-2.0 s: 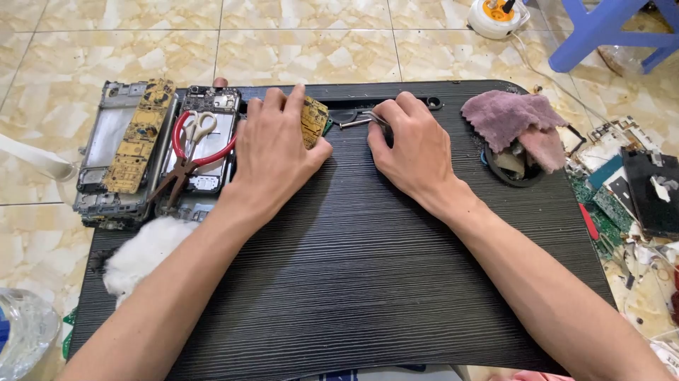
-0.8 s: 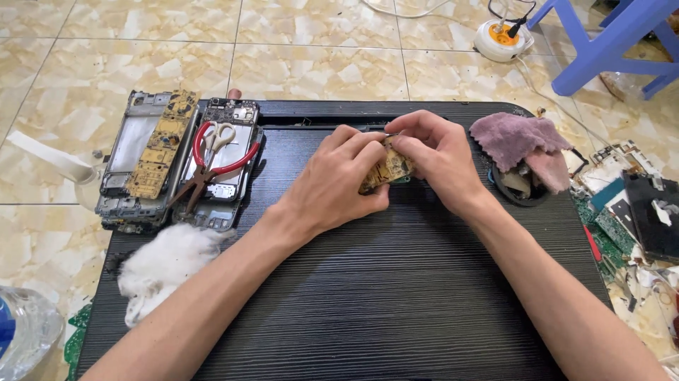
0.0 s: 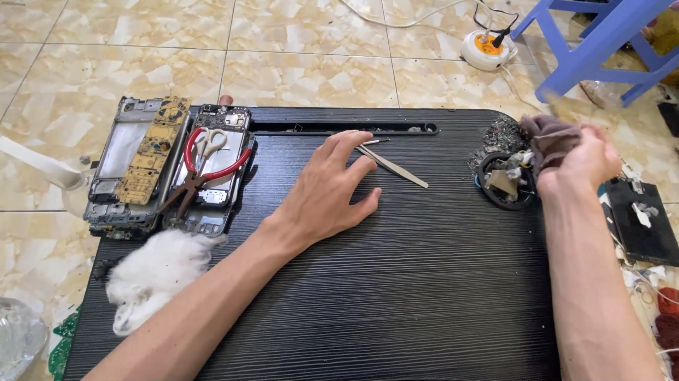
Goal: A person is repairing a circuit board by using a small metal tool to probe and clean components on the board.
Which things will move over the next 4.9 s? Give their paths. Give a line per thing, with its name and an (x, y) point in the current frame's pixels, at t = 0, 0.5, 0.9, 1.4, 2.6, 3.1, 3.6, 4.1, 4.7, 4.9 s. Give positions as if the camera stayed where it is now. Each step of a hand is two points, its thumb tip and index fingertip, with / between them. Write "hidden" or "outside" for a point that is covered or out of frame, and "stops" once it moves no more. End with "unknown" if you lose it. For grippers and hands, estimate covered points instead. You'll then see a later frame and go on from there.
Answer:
short yellow circuit board: (571, 116) (617, 127) (604, 159) (581, 216) stops
long yellow and green circuit board: (155, 151) (155, 151) (155, 151) (155, 151) (183, 130) (186, 119) (331, 162) (338, 142) (341, 148) (344, 144)
metal tweezers: (395, 168) (395, 168) (395, 168) (395, 168) (395, 168) (395, 168) (386, 165) (397, 128) (374, 142) (372, 143)
pink cloth: (550, 142) (532, 150) stops
left hand: (377, 189)/(371, 169) (376, 186)/(369, 168) (372, 187)/(366, 170) (369, 184)/(363, 173) (217, 147)/(173, 123) (208, 126)/(172, 97) (356, 166)/(331, 137) (346, 154)/(332, 120) (341, 157)/(347, 122) (343, 155)/(350, 121)
right hand: (585, 134)/(588, 127) (634, 146)/(636, 141) (644, 197)/(636, 185) (556, 99)/(560, 92) (334, 189)/(351, 175) (375, 166)/(380, 162) (383, 161)/(390, 160) (402, 135)/(400, 129) (378, 139)/(372, 135) (376, 140)/(369, 135)

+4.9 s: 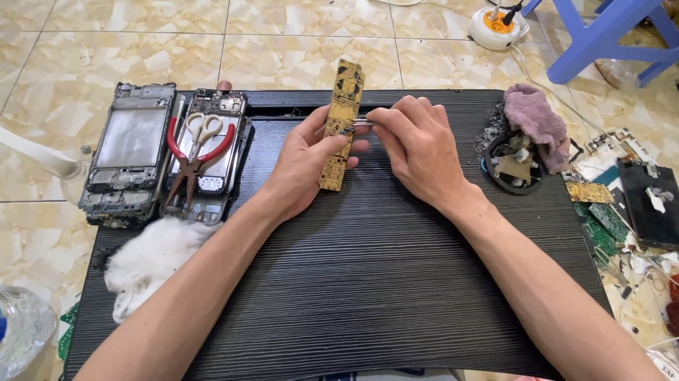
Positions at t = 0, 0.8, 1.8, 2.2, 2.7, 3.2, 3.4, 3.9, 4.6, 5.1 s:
metal tweezers: (369, 123) (368, 132) (372, 128) (373, 126) (373, 128) (374, 128) (376, 127) (375, 127) (376, 128) (383, 124)
left hand: (341, 138)/(348, 103) (348, 142)/(357, 120) (349, 138)/(356, 128) stops
right hand: (375, 121)/(367, 116) (371, 129)/(369, 133) (374, 124)/(374, 129) (376, 124)/(376, 129) (376, 124)/(376, 130) (378, 125)/(378, 133) (377, 124)/(377, 130) (378, 124)/(377, 131) (379, 125)/(377, 131) (386, 121)/(385, 129)

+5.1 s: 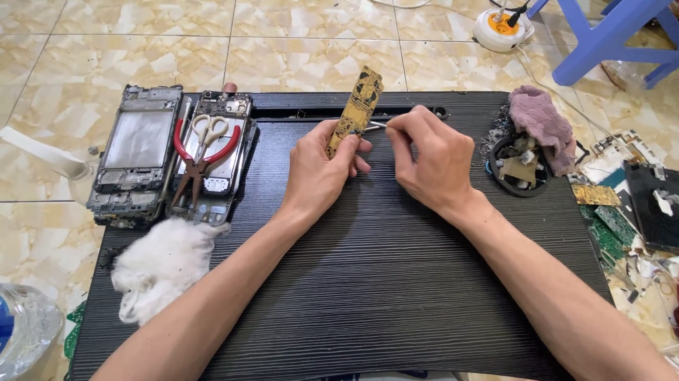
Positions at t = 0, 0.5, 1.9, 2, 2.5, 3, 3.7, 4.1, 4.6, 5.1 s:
metal tweezers: (387, 126) (378, 130) (396, 126) (398, 122) (385, 127) (385, 127) (384, 130) (381, 134) (377, 136) (375, 136)
left hand: (351, 139)/(358, 127) (354, 142)/(362, 130) (372, 140)/(346, 117) (371, 140)/(344, 117) (358, 126)/(357, 119) (355, 127)/(358, 121) (374, 140)/(358, 121) (379, 150)/(355, 126) (382, 144)/(350, 116) (379, 143)/(345, 116)
right hand: (390, 123)/(389, 132) (383, 127)/(381, 132) (395, 122)/(391, 124) (401, 119)/(396, 122) (386, 126)/(385, 125) (390, 126)/(384, 127) (391, 127)/(384, 131) (386, 133)/(384, 138) (385, 140)/(378, 143) (379, 140)/(374, 144)

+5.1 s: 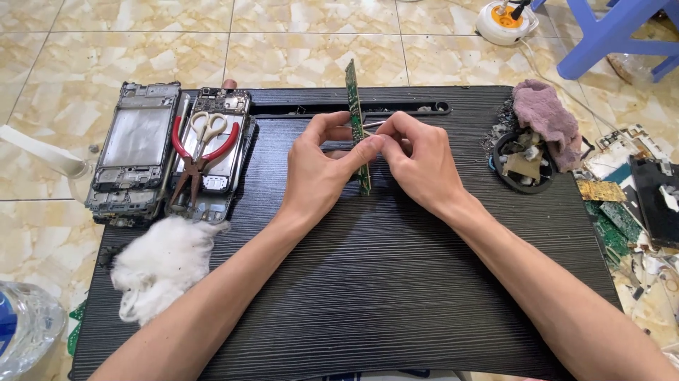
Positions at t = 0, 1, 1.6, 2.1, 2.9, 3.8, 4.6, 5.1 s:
long yellow and green circuit board: (358, 127) (348, 130) (349, 125) (355, 134) (358, 136) (358, 145) (354, 154) (354, 149)
left hand: (379, 141)/(344, 113) (349, 146)/(346, 118) (350, 141)/(349, 117) (355, 148)/(364, 124) (358, 147)/(363, 122) (357, 154)/(365, 130) (356, 161)/(367, 140) (355, 154)/(363, 134)
right hand: (379, 138)/(374, 142) (376, 128)/(370, 128) (379, 124)/(374, 123) (383, 127)/(377, 130) (382, 123)/(375, 127) (388, 121)/(373, 129) (382, 133)/(369, 140) (382, 129)/(367, 135)

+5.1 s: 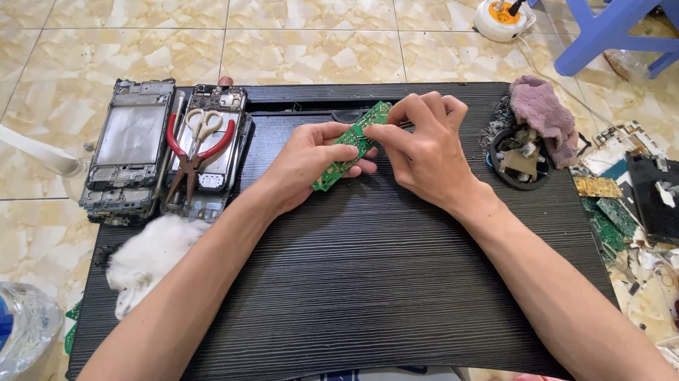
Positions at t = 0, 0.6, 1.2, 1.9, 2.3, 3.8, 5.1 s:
long yellow and green circuit board: (351, 146) (351, 145) (350, 140) (352, 136) (352, 130) (350, 136) (347, 123)
metal tweezers: hidden hidden hidden (450, 134) (372, 128) (369, 132) (367, 124)
left hand: (353, 151)/(361, 131) (353, 153)/(361, 132) (352, 146)/(355, 127) (353, 141)/(356, 120) (355, 134)/(358, 114) (334, 116)/(356, 120) (329, 114)/(349, 105)

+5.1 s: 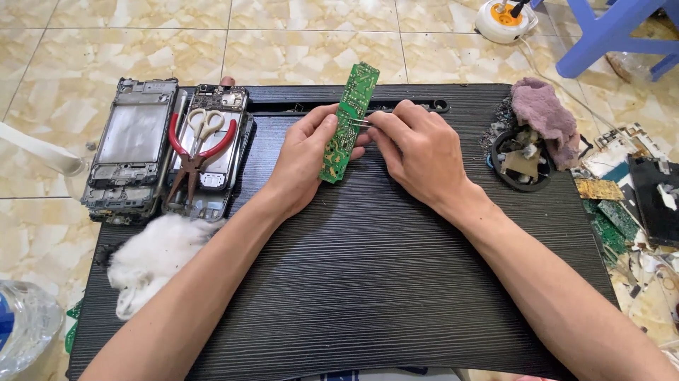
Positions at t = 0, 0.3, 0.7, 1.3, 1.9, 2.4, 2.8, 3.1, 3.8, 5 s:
long yellow and green circuit board: (349, 123) (352, 124) (353, 123) (358, 126) (362, 131) (359, 125) (356, 126) stops
left hand: (331, 114)/(351, 105) (336, 116)/(354, 105) (338, 117)/(354, 103) (352, 137)/(362, 107) (355, 142)/(369, 113) (353, 135)/(364, 106) (350, 136)/(356, 107) (348, 136)/(350, 108) (349, 136)/(354, 110) (350, 140)/(358, 114)
right hand: (373, 123)/(370, 121) (372, 124)/(371, 122) (373, 125)/(374, 123) (374, 125)/(376, 125) (381, 130)/(384, 138) (384, 126)/(384, 135) (375, 125)/(378, 122) (380, 121)/(380, 120) (381, 123)/(381, 123) (385, 120)/(387, 125)

